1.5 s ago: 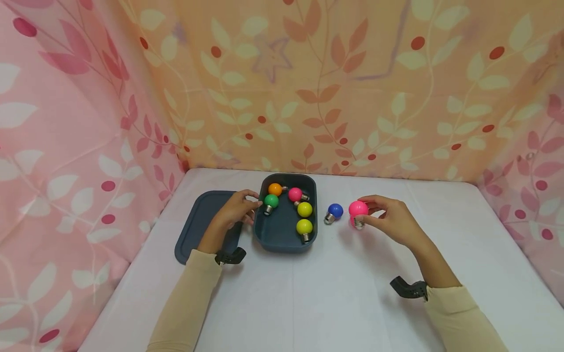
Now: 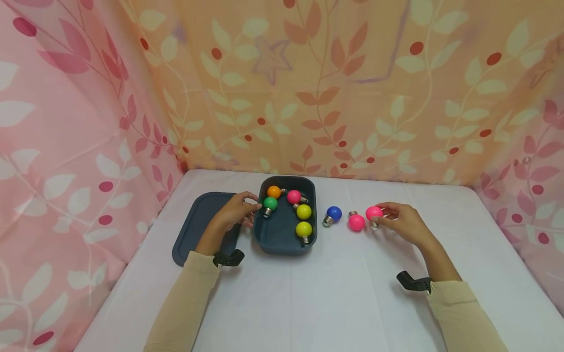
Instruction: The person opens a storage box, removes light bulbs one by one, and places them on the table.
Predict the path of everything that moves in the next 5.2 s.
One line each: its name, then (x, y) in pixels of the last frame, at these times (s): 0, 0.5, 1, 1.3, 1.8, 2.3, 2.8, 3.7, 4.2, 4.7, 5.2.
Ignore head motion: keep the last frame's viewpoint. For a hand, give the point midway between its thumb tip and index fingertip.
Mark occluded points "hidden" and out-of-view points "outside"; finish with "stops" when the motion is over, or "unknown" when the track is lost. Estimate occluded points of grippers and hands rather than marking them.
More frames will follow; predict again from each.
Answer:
right hand: (376, 214) (375, 217) (373, 218) (373, 219) (373, 219) (374, 216) (376, 212) (333, 219) (310, 224) (300, 228) (297, 236)

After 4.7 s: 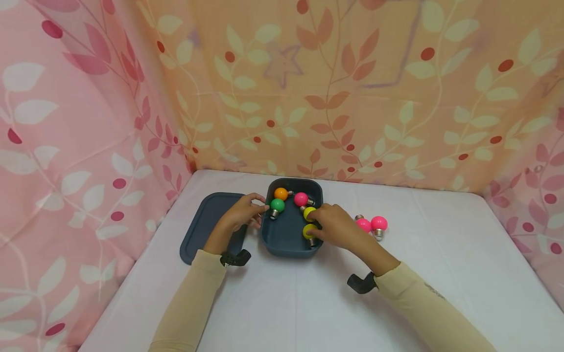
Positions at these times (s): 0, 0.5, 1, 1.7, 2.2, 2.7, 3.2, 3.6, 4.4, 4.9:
yellow light bulb: (309, 233) (307, 236) (306, 231) (315, 222) (332, 220) (353, 220) (371, 221) (388, 220) (402, 219) (400, 221)
right hand: (307, 230) (304, 238) (302, 233) (312, 221) (330, 221) (352, 219) (370, 220) (388, 219) (402, 214) (401, 217)

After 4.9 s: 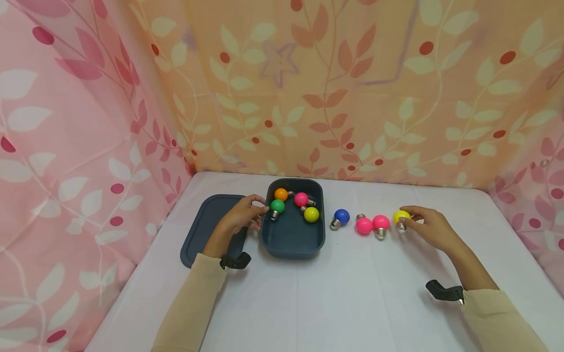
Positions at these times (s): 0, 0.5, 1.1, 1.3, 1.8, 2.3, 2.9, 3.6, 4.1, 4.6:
right hand: (402, 216) (402, 219) (402, 220) (403, 220) (406, 215) (402, 204) (371, 192) (331, 195) (301, 200) (284, 206)

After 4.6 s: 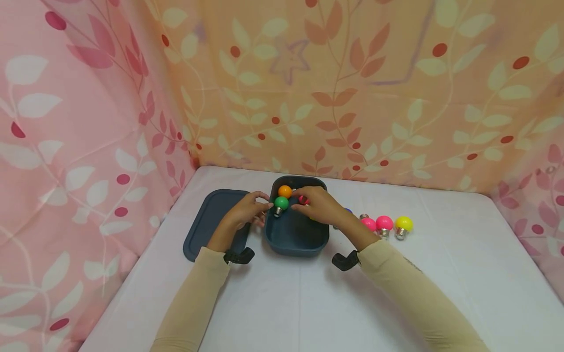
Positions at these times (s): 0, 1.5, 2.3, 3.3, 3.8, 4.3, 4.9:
green light bulb: (281, 204) (280, 204) (279, 208) (278, 217) (285, 214) (299, 210) (318, 211)
right hand: (289, 203) (281, 206) (280, 207) (274, 216) (282, 212) (295, 209) (316, 210)

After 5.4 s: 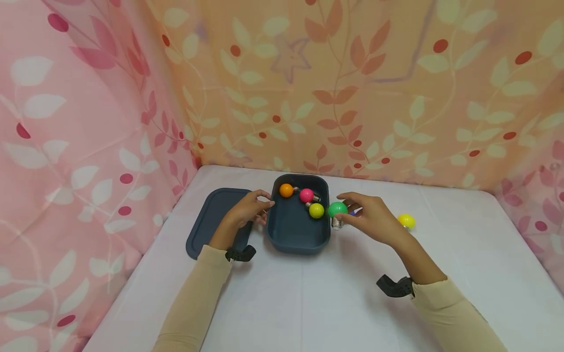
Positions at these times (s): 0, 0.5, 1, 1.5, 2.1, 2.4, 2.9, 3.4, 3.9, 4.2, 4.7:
green light bulb: (337, 212) (349, 222) (350, 232) (348, 236) (345, 238) stops
right hand: (336, 211) (347, 221) (349, 229) (346, 234) (344, 236) (343, 236) (343, 235) (343, 234) (349, 227) (351, 224) (337, 217)

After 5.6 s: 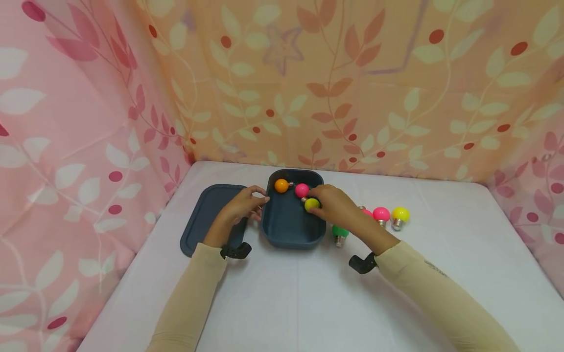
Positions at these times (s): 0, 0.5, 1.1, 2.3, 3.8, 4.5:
yellow light bulb: (311, 204) (308, 206) (304, 208) (326, 203) (369, 232) (364, 242)
right hand: (307, 206) (306, 210) (303, 210) (325, 204) (370, 229) (365, 235)

